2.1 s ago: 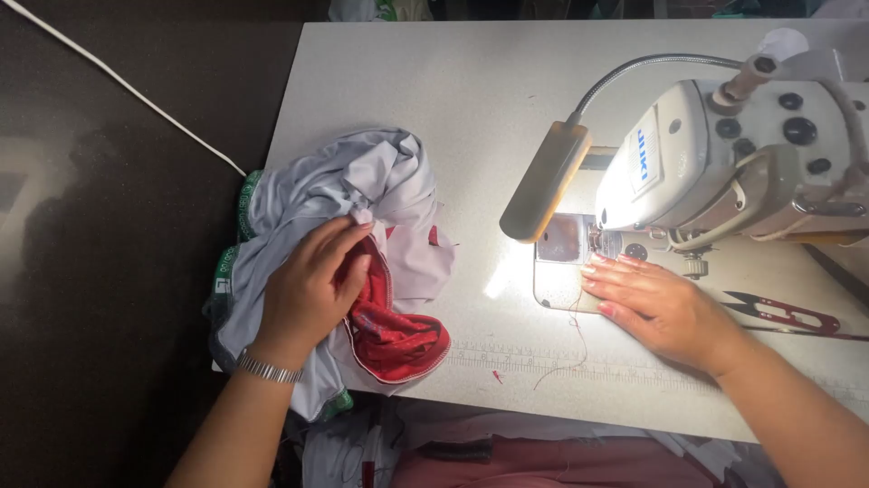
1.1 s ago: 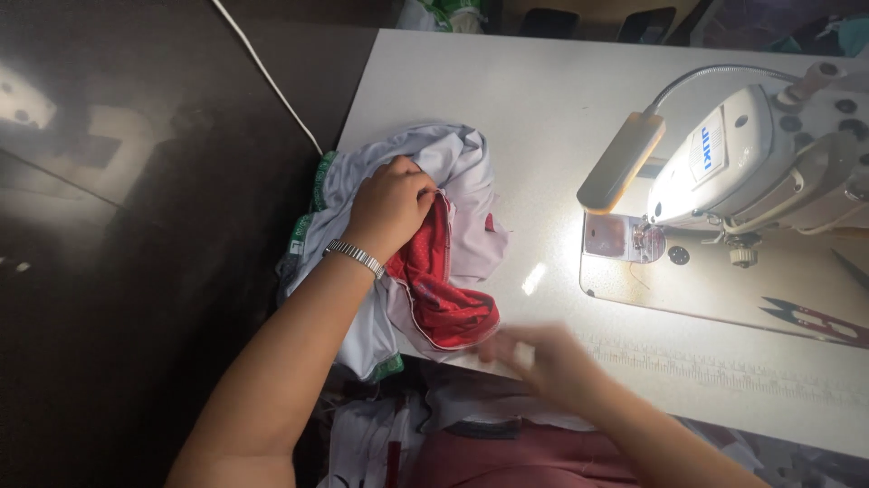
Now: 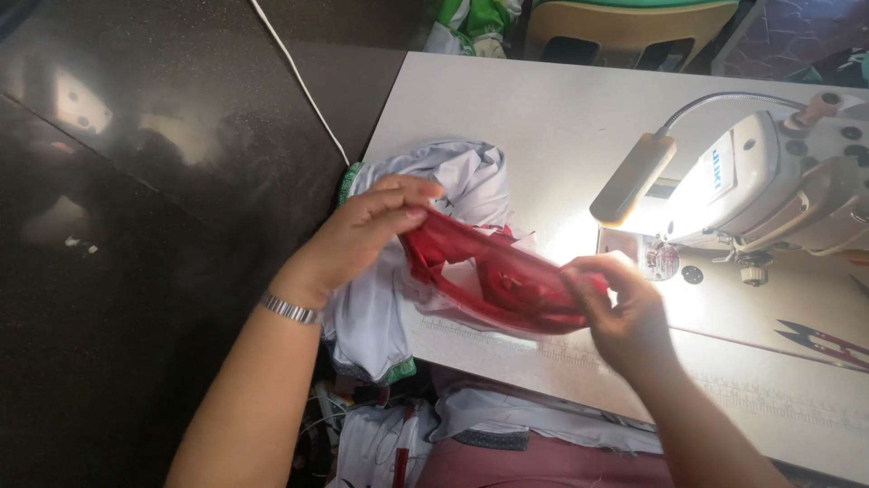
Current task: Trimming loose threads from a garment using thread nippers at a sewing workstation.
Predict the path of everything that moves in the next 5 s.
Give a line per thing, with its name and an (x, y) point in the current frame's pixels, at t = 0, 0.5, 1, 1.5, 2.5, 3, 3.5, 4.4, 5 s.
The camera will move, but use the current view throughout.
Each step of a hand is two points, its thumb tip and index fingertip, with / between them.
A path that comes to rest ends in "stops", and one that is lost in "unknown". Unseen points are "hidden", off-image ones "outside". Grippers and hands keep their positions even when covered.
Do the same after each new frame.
grey and red garment with green trim: (434, 237) (465, 218) (495, 219) (492, 224) (491, 207) (500, 204) stops
left hand: (423, 218)/(440, 209) (637, 275)/(620, 275) (608, 328)/(622, 328) (638, 326)/(627, 312) (643, 256)/(649, 227) (650, 253)/(647, 250) (645, 273)/(645, 274) (661, 347)/(656, 292) (660, 341)/(650, 286)
right hand: (569, 270)/(564, 267) (606, 416)/(622, 416) (708, 302)/(708, 272) (635, 356)/(631, 337) (663, 293)/(658, 277) (665, 286)/(660, 270) (667, 282)/(660, 268) (672, 312)/(669, 311) (670, 304)/(664, 303)

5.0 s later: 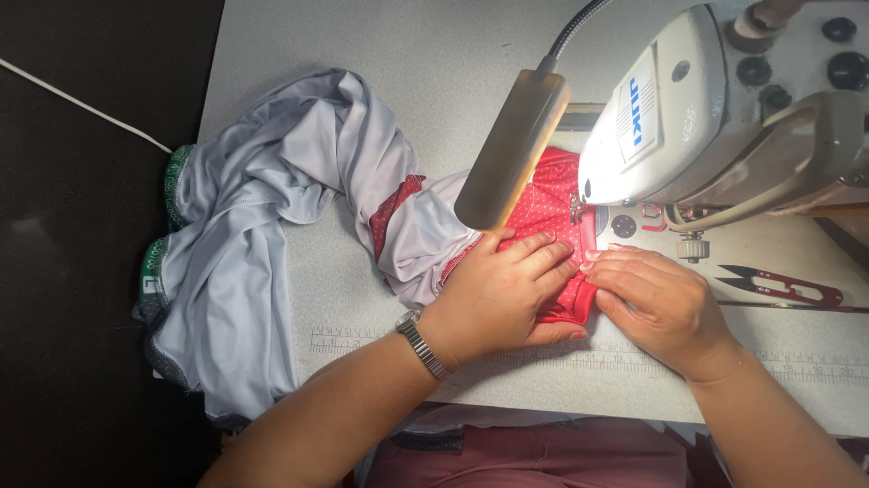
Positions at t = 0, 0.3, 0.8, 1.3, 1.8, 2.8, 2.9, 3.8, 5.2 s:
left hand: (586, 337)/(571, 261) (567, 332)/(584, 275) (568, 300)/(573, 277) (564, 319)/(564, 282) (564, 301)/(568, 256) (568, 289)/(568, 282) (567, 284)/(566, 278) (568, 284)/(569, 275) (563, 290)/(557, 301)
right hand: (596, 282)/(589, 281) (595, 275)/(592, 267) (592, 309)/(594, 304) (589, 294)/(591, 293) (593, 277)/(587, 272) (583, 299)/(590, 297) (585, 294)/(589, 290) (604, 298)/(593, 292) (593, 269)/(584, 263)

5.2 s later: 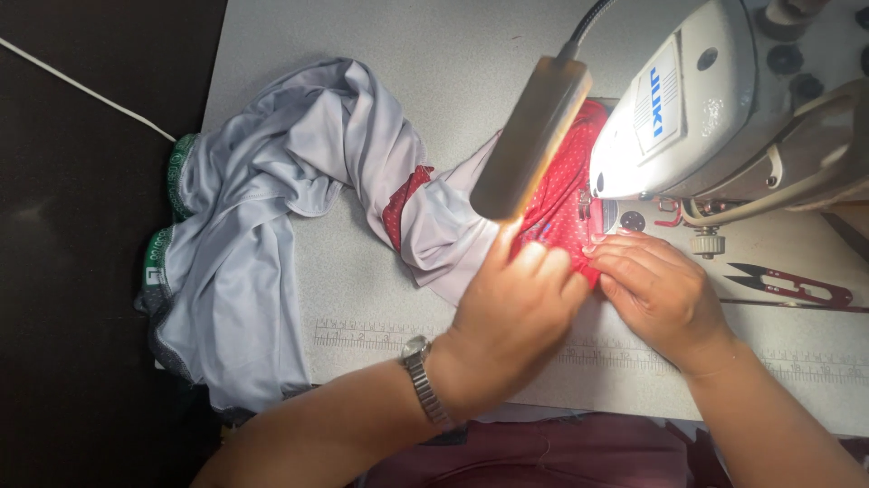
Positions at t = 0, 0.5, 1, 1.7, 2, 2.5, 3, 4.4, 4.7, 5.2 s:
left hand: (574, 286)/(568, 298) (569, 285)/(572, 286) (568, 279)/(574, 273) (614, 359)/(618, 335) (567, 299)/(591, 273) (575, 317)/(579, 261) (576, 279)/(577, 229) (556, 243)/(566, 249) (590, 283)/(598, 283) (572, 274)/(587, 257)
right hand: (603, 267)/(594, 261) (597, 306)/(594, 302) (600, 285)/(596, 282) (608, 284)/(600, 269) (612, 300)/(605, 297) (611, 275)/(599, 279) (608, 251)/(594, 249) (612, 260)/(594, 259) (608, 255)/(596, 251) (603, 301)/(605, 292)

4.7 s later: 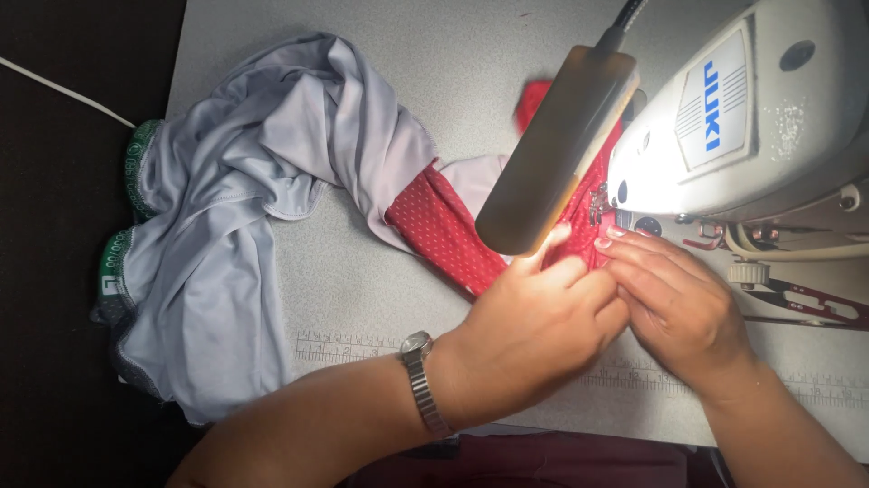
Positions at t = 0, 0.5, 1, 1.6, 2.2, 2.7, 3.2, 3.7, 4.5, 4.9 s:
grey and red garment with green trim: (380, 160) (382, 163) (385, 164) (385, 162) (387, 165) (386, 167) (377, 174) (369, 232) stops
left hand: (606, 308)/(614, 307) (583, 293)/(600, 273) (583, 341)/(601, 265) (580, 311)/(600, 235) (603, 377)/(625, 266) (597, 360)/(582, 283) (593, 315)/(535, 259) (586, 303)/(636, 269) (591, 339)/(592, 282) (590, 312)/(590, 260)
right hand: (624, 272)/(610, 266) (616, 323)/(619, 314) (621, 306)/(623, 308) (620, 278)/(611, 276) (619, 318)/(614, 312) (609, 302)/(612, 299) (608, 276)/(607, 275) (625, 320)/(628, 308) (627, 295)/(611, 300) (624, 276)/(606, 279)

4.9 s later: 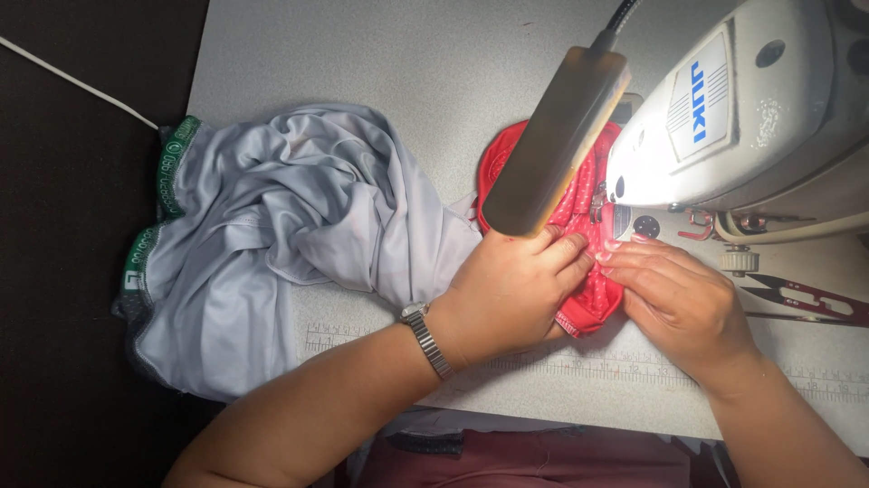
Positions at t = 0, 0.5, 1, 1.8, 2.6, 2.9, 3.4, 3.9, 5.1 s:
grey and red garment with green trim: (373, 228) (382, 179) (386, 193) (385, 193) (385, 192) (383, 195) (382, 195) (382, 196) (371, 232)
left hand: (588, 306)/(588, 257) (615, 330)/(597, 332) (593, 358)/(586, 286) (590, 319)/(586, 252) (577, 292)/(575, 303) (574, 312)/(576, 304) (570, 315)/(574, 281) (532, 261)/(523, 253) (582, 354)/(609, 264)
right hand: (621, 272)/(603, 275) (618, 286)/(605, 266) (611, 311)/(613, 310) (622, 273)/(607, 268) (611, 320)/(614, 319) (613, 308)/(614, 312) (610, 290)/(607, 287) (610, 276)/(606, 268) (621, 310)/(607, 293)

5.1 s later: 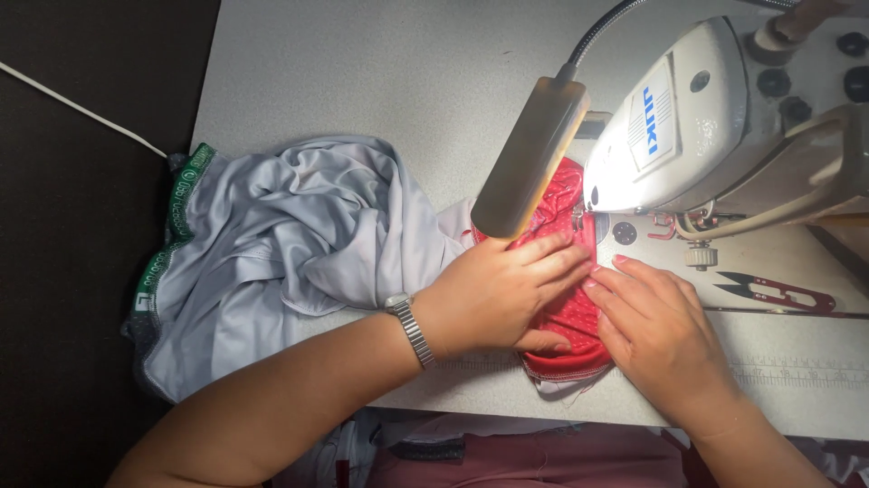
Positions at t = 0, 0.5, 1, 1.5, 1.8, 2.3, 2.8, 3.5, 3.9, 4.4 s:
grey and red garment with green trim: (369, 244) (369, 244) (370, 245) (369, 235) (369, 231) (364, 231) (363, 231) (363, 230) stops
left hand: (570, 349)/(589, 265) (560, 349)/(567, 279) (564, 334)/(563, 267) (567, 319)/(561, 250) (568, 303)/(565, 235) (566, 297)/(554, 236) (568, 289)/(558, 228) (568, 280)/(560, 218) (567, 281)/(566, 206) (580, 277)/(556, 227)
right hand: (604, 307)/(589, 293) (602, 310)/(586, 293) (604, 293)/(584, 275) (607, 275)/(585, 255) (606, 265)/(584, 242) (610, 257)/(585, 238) (613, 251)/(587, 229) (613, 250)/(586, 226) (612, 250)/(587, 225) (648, 257)/(601, 227)

